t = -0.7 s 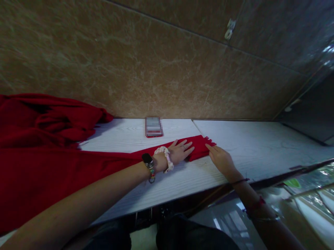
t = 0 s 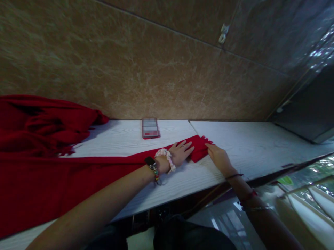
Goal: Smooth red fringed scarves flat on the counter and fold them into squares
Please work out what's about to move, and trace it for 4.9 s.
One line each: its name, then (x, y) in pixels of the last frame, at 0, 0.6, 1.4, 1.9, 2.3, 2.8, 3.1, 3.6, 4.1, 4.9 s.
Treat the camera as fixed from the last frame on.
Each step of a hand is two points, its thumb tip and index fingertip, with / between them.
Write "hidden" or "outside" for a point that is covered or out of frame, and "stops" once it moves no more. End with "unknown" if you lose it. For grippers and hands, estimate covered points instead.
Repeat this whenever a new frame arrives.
red fringed scarf: (104, 172) (101, 169) (99, 169) (101, 169) (102, 164) (104, 166) (103, 165) (108, 171) (108, 173) (101, 169)
left hand: (184, 155)/(194, 147) (164, 154)/(176, 145) (163, 157)/(175, 149) (171, 159)/(186, 155) (165, 162)/(183, 157) (166, 163)/(184, 158) (177, 168)/(187, 154) (192, 160)/(193, 149) (191, 160)/(188, 146) (164, 169)/(166, 154)
right hand: (210, 147)/(204, 142) (193, 156)/(186, 148) (204, 156)/(194, 148) (208, 161)/(199, 152) (210, 162)/(201, 153) (211, 162)/(200, 153) (208, 163)/(201, 153) (204, 153)/(199, 146) (198, 151)/(194, 144) (180, 145)/(175, 139)

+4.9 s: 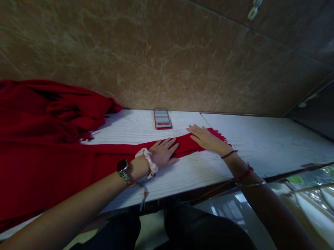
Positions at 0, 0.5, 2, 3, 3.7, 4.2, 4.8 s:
red fringed scarf: (117, 155) (127, 154) (115, 165) (108, 164) (114, 162) (119, 160) (122, 152)
left hand: (177, 159)/(178, 145) (146, 164)/(151, 149) (50, 142)/(51, 128) outside (89, 157)/(95, 144) (124, 155)/(127, 139) (116, 142)/(128, 134)
right hand: (193, 137)/(187, 130) (199, 140)/(194, 133) (128, 152)/(114, 151) (132, 153)/(120, 151) (140, 151)/(127, 147) (177, 149)/(167, 141) (180, 147)/(172, 141)

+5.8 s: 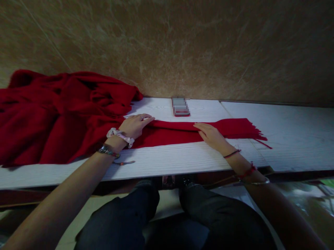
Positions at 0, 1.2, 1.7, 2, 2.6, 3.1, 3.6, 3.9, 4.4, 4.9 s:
left hand: (141, 124)/(153, 119) (145, 131)/(157, 124) (152, 139)/(164, 134) (145, 134)/(154, 127) (154, 132)/(165, 126) (156, 140)/(167, 135) (146, 133)/(161, 129) (153, 134)/(165, 129) (146, 134)/(162, 128) (148, 141)/(166, 136)
right hand: (199, 131)/(191, 126) (201, 135)/(192, 130) (203, 136)/(193, 131) (205, 134)/(194, 130) (209, 134)/(196, 127) (210, 136)/(198, 131) (211, 135)/(198, 130) (212, 133)/(200, 127) (209, 136)/(196, 130) (207, 138)/(194, 135)

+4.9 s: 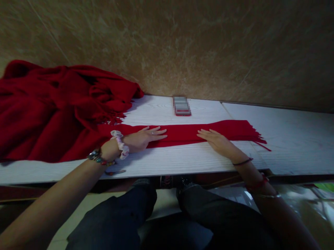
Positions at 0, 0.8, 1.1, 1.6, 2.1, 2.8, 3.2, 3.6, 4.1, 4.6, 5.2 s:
red fringed scarf: (150, 136) (148, 135) (148, 135) (148, 136) (145, 139) (143, 135) (143, 139) (143, 141) (142, 137) (145, 131) (146, 136)
left hand: (148, 140)/(167, 135) (173, 141)/(175, 128) (172, 141)/(176, 129) (144, 135)/(158, 129) (149, 138)/(155, 130) (131, 129)/(145, 123) (128, 144)/(146, 138) (128, 148)/(145, 143) (122, 145)/(142, 144) (156, 134)/(168, 129) (152, 147)/(166, 143)
right hand: (208, 139)/(195, 135) (191, 136)/(185, 127) (190, 136)/(186, 126) (180, 139)/(174, 130) (188, 136)/(176, 130) (193, 137)/(180, 131) (194, 141)/(181, 137) (195, 143)/(181, 140) (188, 146)/(178, 138) (194, 138)/(183, 133) (198, 142)/(182, 140)

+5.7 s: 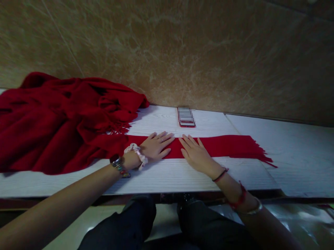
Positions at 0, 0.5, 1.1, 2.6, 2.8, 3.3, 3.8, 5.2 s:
left hand: (170, 149)/(175, 138) (170, 152)/(171, 136) (170, 153)/(173, 136) (171, 162)/(182, 156) (171, 158)/(182, 150) (171, 150)/(178, 139) (172, 152)/(178, 141) (174, 150)/(180, 142)
right hand: (183, 149)/(179, 137) (184, 149)/(179, 138) (222, 141)/(220, 132) (213, 156)/(202, 151) (204, 157)/(196, 146) (187, 151)/(185, 139) (226, 147)/(222, 138) (206, 142)/(203, 143)

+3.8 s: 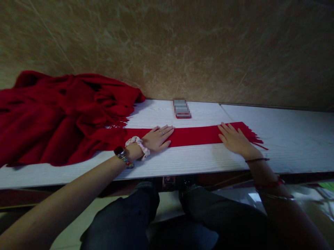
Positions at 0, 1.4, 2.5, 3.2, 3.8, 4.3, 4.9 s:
left hand: (170, 142)/(175, 132) (172, 140)/(176, 132) (166, 140)/(176, 140) (171, 152)/(181, 139) (175, 155)/(179, 139) (176, 147)/(179, 136) (160, 142)/(167, 137)
right hand: (220, 135)/(217, 126) (201, 131)/(199, 132) (194, 140)/(190, 139) (198, 143)/(189, 139) (202, 137)/(199, 128) (216, 132)/(214, 122) (216, 135)/(210, 128)

